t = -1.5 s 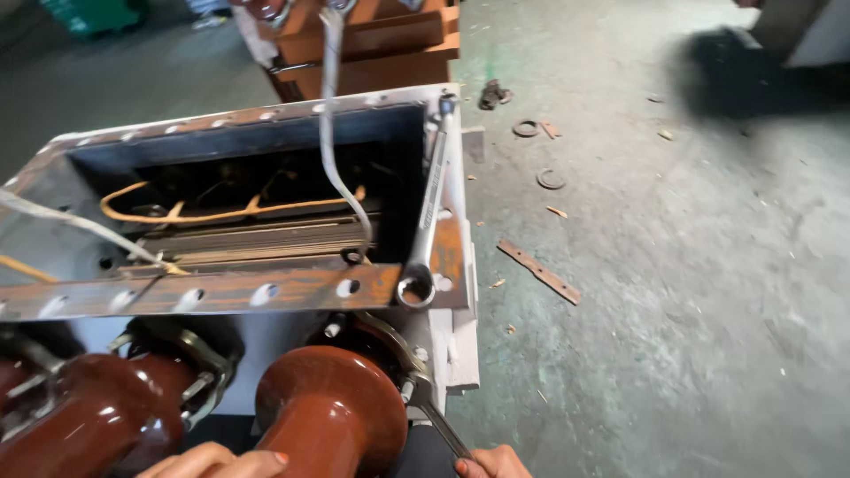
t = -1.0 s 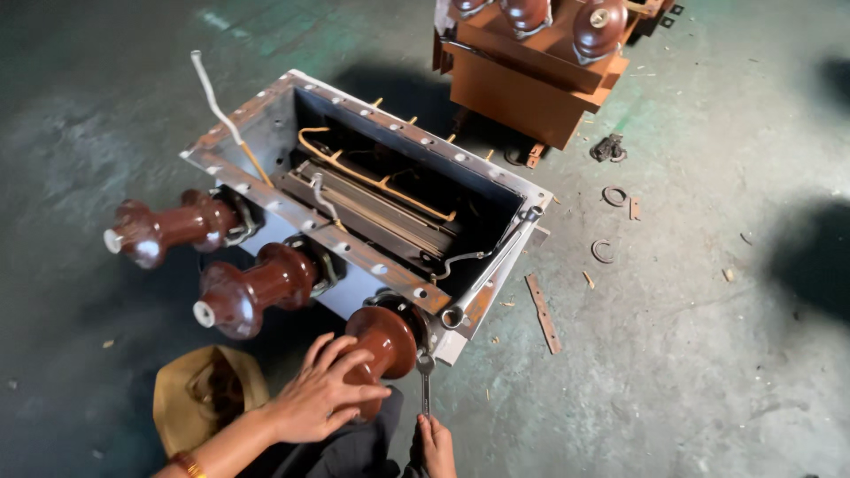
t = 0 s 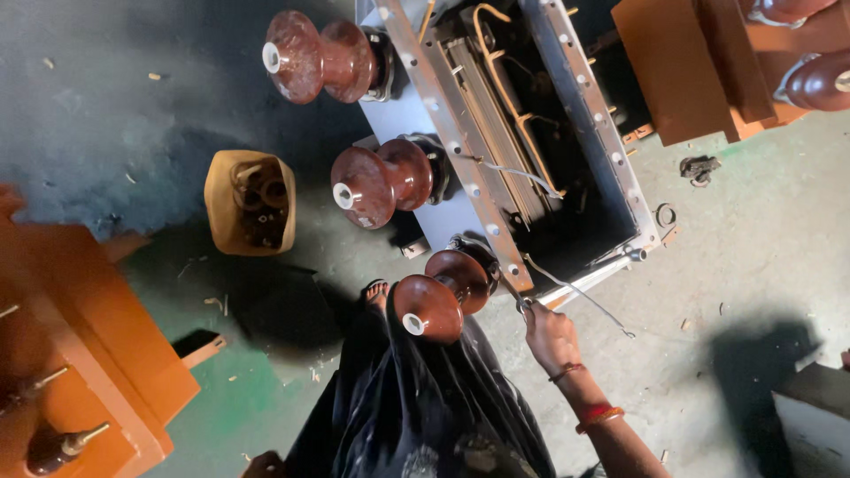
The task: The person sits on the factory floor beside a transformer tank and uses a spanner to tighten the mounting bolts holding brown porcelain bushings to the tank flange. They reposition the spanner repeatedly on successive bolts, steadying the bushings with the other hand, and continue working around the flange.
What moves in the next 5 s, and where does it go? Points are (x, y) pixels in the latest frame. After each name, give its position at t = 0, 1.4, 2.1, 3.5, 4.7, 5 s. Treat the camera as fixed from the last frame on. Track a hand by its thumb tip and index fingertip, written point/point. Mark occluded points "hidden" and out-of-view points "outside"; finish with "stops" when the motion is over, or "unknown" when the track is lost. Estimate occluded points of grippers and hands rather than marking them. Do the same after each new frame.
open-ended steel spanner: (517, 297) (562, 337) (524, 273) (529, 299) (513, 323) (501, 320)
long ring spanner: (591, 268) (437, 438) (404, 268) (464, 239) stops
left hand: (308, 428)/(299, 429) outside/(385, 473) (409, 334)/(404, 328) (441, 304)/(439, 276) (428, 317)/(428, 289) (422, 318)/(424, 296)
right hand: (527, 310)/(531, 315) (584, 359)/(581, 355) (545, 288)/(547, 289) (546, 323)/(552, 329) (520, 350)/(517, 348) (503, 342)/(501, 340)

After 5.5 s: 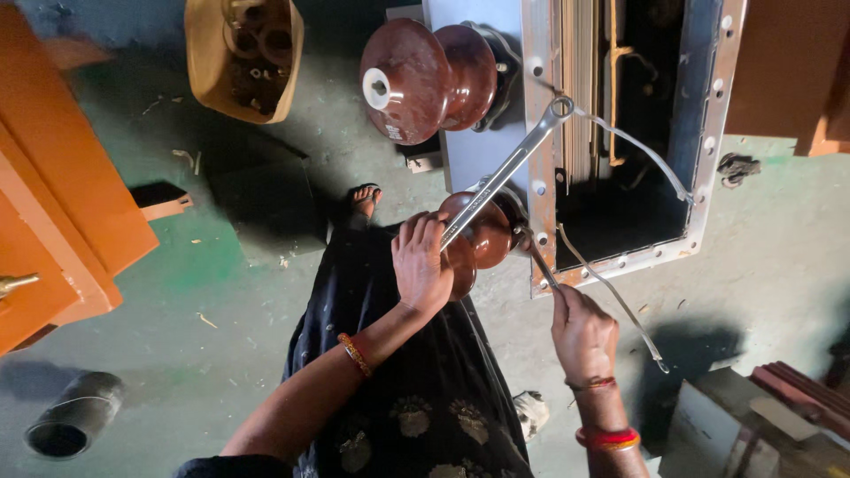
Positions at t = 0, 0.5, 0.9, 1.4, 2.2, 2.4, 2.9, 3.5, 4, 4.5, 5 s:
open-ended steel spanner: (542, 266) (554, 245) (548, 258) (510, 271) (515, 317) (517, 330) (520, 364) (525, 353) (513, 344) (493, 223) (465, 196)
long ring spanner: (497, 179) (523, 177) (515, 186) (496, 189) (494, 191) (487, 188) (467, 182) (260, 148) (262, 45) stops
left hand: (435, 247)/(444, 215) (461, 251)/(461, 222) (450, 262)/(455, 228) (439, 258)/(444, 230) (438, 257)/(442, 233) (436, 253)/(440, 226) (407, 244)/(414, 222) (260, 170)/(259, 174) (331, 190)/(331, 190) (473, 238)/(459, 240) (459, 205)/(453, 201)
right hand: (558, 290)/(561, 286) (572, 256)/(580, 262) (561, 285)/(565, 287) (497, 295)/(499, 292) (491, 263)/(502, 251) (500, 265)/(500, 258) (568, 350)/(546, 339) (502, 353)/(500, 346) (506, 384)/(507, 364) (463, 335)/(462, 319) (486, 366)/(487, 352)

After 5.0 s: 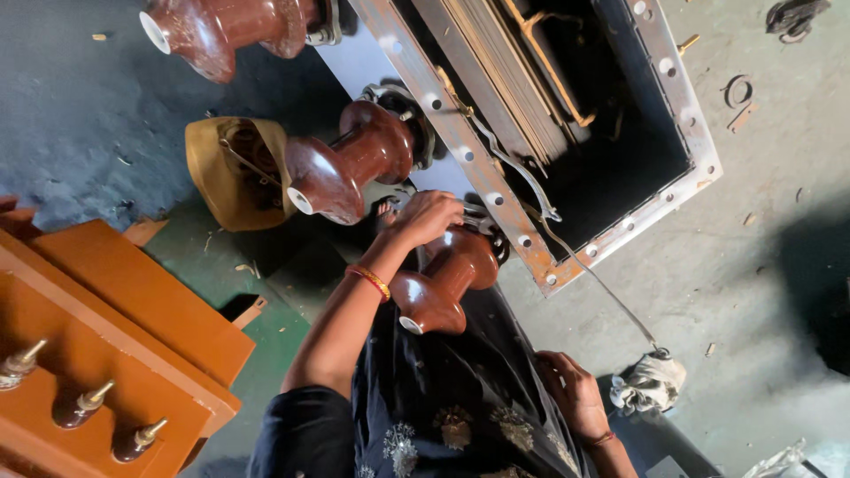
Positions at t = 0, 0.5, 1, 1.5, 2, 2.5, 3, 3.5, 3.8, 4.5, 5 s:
open-ended steel spanner: (450, 219) (442, 201) (434, 189) (440, 210) (446, 216) (460, 207) (468, 205) (479, 202) (487, 199) (562, 299) (555, 285)
left hand: (459, 221)/(452, 219) (476, 228)/(476, 231) (471, 228)/(460, 221) (480, 239)/(477, 240) (479, 236)/(477, 236) (499, 256)/(499, 251) (513, 234)/(504, 230) (497, 209)/(495, 200) (491, 220)/(494, 226) (482, 247)/(489, 248) (505, 245)/(508, 243)
right hand: (543, 367)/(540, 352) (521, 371)/(520, 359) (522, 347)/(519, 339) (522, 350)/(520, 343) (532, 335)/(531, 327) (452, 197)/(446, 174) (456, 199)/(460, 203) (434, 171)/(428, 169) (558, 228)/(560, 227) (571, 328)/(582, 326) (569, 319)/(570, 322)

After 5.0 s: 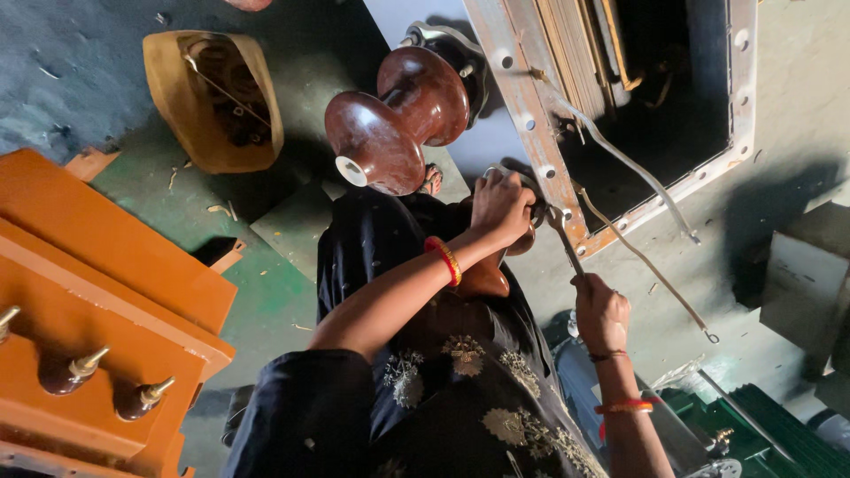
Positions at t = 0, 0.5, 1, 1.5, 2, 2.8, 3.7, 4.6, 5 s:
open-ended steel spanner: (567, 247) (548, 249) (529, 252) (519, 257) (543, 253) (562, 230) (589, 231) (559, 264) (589, 241)
left hand: (526, 207)/(528, 204) (524, 207)/(527, 194) (523, 208)/(525, 191) (509, 211)/(514, 195) (502, 210)/(510, 201) (526, 197)/(535, 190) (551, 174)/(565, 162) (534, 186)/(544, 182) (540, 190)/(539, 187)
right hand: (579, 280)/(578, 283) (552, 274)/(554, 280) (530, 274)/(527, 278) (521, 284)/(521, 288) (547, 276)/(551, 280) (586, 258)/(589, 261) (609, 251)/(621, 272) (557, 289)/(554, 290) (606, 269)/(618, 277)

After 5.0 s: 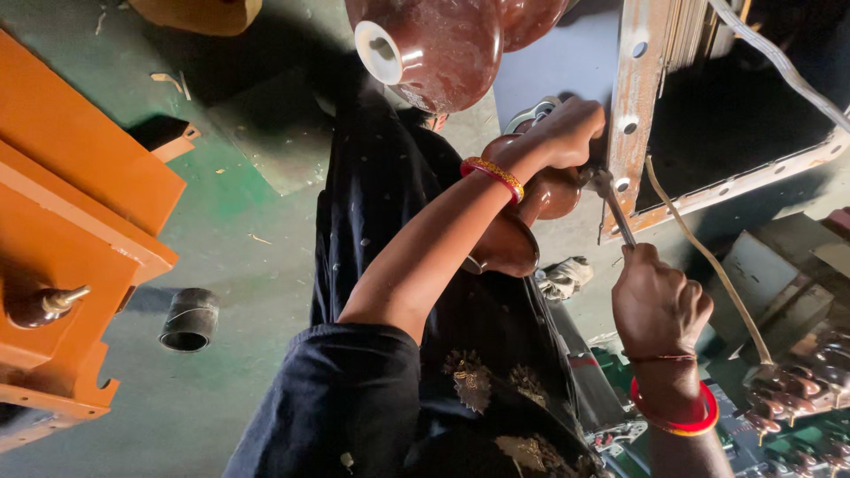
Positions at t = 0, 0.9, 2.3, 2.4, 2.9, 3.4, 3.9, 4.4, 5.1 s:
open-ended steel spanner: (619, 216) (549, 211) (586, 218) (575, 218) (579, 220) (582, 221) (611, 191) (589, 205) (590, 211)
left hand: (570, 142)/(572, 138) (553, 149)/(569, 144) (573, 153)/(575, 150) (568, 154)/(564, 151) (548, 143)/(560, 142) (554, 145)/(583, 135) (574, 145)/(582, 140) (577, 161)/(597, 153) (571, 152)/(606, 128)
right hand: (629, 253)/(638, 263) (536, 222)/(530, 230) (583, 253)/(585, 264) (568, 255)/(569, 258) (519, 202)/(515, 196) (581, 254)/(580, 265) (636, 222)/(641, 236) (590, 241)/(593, 250) (596, 242)/(601, 260)

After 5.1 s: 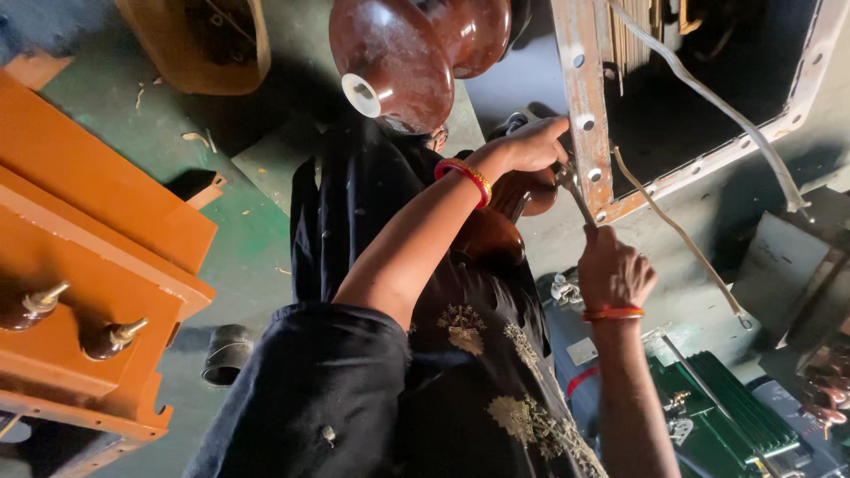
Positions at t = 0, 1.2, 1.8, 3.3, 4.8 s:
open-ended steel spanner: (580, 204) (568, 206) (548, 216) (574, 199) (559, 197)
left hand: (556, 153)/(585, 128) (554, 153)/(581, 124) (533, 152)/(553, 127) (536, 151)/(556, 126) (546, 156)/(571, 122)
right hand: (589, 232)/(598, 249) (567, 235)/(568, 235) (543, 236)/(542, 237) (587, 235)/(592, 241) (551, 218)/(557, 221)

